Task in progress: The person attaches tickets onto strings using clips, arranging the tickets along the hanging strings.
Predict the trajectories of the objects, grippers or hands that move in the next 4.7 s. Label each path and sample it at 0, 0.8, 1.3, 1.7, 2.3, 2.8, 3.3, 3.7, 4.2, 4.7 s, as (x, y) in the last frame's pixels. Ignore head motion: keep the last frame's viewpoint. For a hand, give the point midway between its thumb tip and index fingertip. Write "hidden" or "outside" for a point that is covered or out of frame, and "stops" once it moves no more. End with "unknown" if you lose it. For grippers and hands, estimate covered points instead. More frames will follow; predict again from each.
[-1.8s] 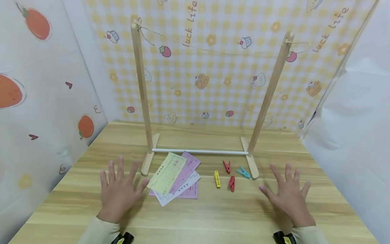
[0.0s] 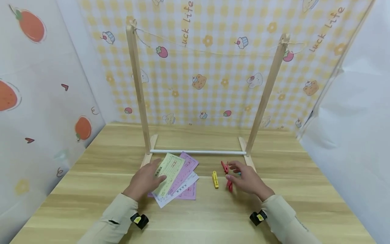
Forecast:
yellow-green paper ticket: (167, 174) (167, 174) (167, 174) (169, 173) (170, 173) (170, 174) (169, 171) (170, 169) (170, 167) (172, 160)
yellow clothespin: (215, 179) (215, 179) (215, 179) (215, 179) (216, 181) (217, 181) (217, 181) (216, 179) (215, 172) (217, 166)
left hand: (159, 169) (163, 174) (164, 177) (163, 176) (164, 171) (164, 172) (158, 165) (161, 164) (160, 161) (163, 154)
right hand: (225, 171) (215, 176) (213, 177) (212, 178) (213, 179) (214, 180) (215, 182) (214, 178) (212, 173) (215, 166)

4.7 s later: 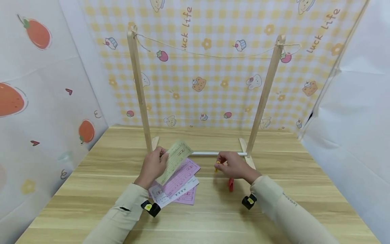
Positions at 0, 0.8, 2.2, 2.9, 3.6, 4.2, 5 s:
yellow-green paper ticket: (173, 161) (175, 150) (175, 131) (174, 119) (172, 111) (171, 103) (171, 91)
yellow clothespin: (217, 166) (217, 155) (210, 130) (204, 122) (199, 114) (196, 107) (194, 97)
left hand: (164, 155) (165, 143) (162, 125) (160, 115) (157, 106) (156, 97) (154, 86)
right hand: (215, 166) (215, 154) (206, 127) (201, 119) (197, 110) (194, 103) (192, 92)

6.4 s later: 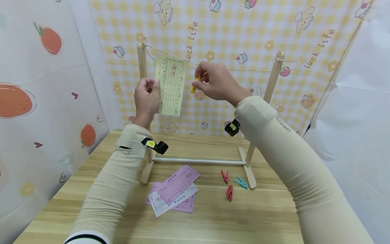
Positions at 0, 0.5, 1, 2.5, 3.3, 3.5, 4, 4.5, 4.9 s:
yellow-green paper ticket: (170, 85) (166, 83) (165, 82) (165, 83) (165, 83) (164, 83) (161, 82) (162, 85) (162, 85)
yellow clothespin: (195, 85) (192, 76) (189, 59) (172, 47) (169, 53) (167, 54) stops
left hand: (154, 82) (150, 78) (149, 78) (148, 78) (149, 78) (148, 78) (146, 78) (147, 81) (147, 82)
right hand: (193, 81) (191, 70) (188, 53) (177, 37) (173, 41) (171, 43) (164, 46) stops

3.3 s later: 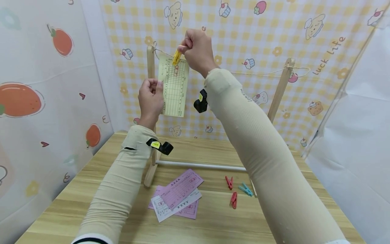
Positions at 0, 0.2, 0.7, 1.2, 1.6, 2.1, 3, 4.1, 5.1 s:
left hand: (157, 81) (156, 81) (154, 81) (155, 84) (155, 85) (155, 87) (154, 90) (156, 110) (161, 124)
right hand: (183, 46) (180, 47) (174, 50) (172, 49) (171, 51) (173, 53) (198, 63) (219, 112) (227, 160)

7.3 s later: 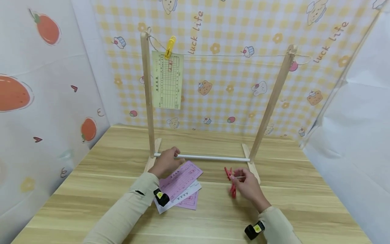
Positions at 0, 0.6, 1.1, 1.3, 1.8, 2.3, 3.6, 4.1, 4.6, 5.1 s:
pink paper ticket: (182, 180) (182, 180) (182, 180) (182, 179) (181, 179) (181, 178) (184, 167) (186, 161) (189, 153) (193, 144)
red clothespin: (233, 190) (233, 191) (234, 189) (234, 189) (234, 189) (234, 185) (231, 182) (229, 179) (233, 170) (234, 166)
left hand: (180, 157) (179, 169) (177, 178) (177, 178) (177, 178) (177, 178) (183, 163) (185, 158) (186, 149) (187, 141)
right hand: (230, 176) (228, 182) (227, 185) (228, 185) (230, 186) (230, 187) (232, 185) (229, 181) (230, 171) (230, 166)

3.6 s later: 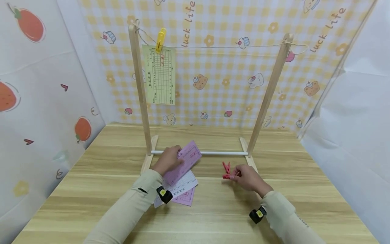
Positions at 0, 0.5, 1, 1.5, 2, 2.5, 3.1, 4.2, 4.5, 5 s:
pink paper ticket: (182, 163) (183, 158) (186, 150) (189, 140) (190, 133) (192, 127) (194, 123) (195, 115) (195, 111) (196, 105)
red clothespin: (229, 176) (227, 174) (230, 164) (231, 160) (230, 155) (231, 151) (228, 143) (210, 128) (209, 123) (209, 115)
left hand: (180, 160) (182, 155) (183, 146) (184, 137) (183, 131) (184, 125) (185, 121) (186, 113) (186, 109) (187, 101)
right hand: (230, 179) (228, 176) (228, 166) (228, 161) (228, 155) (227, 149) (221, 141) (203, 124) (201, 119) (202, 111)

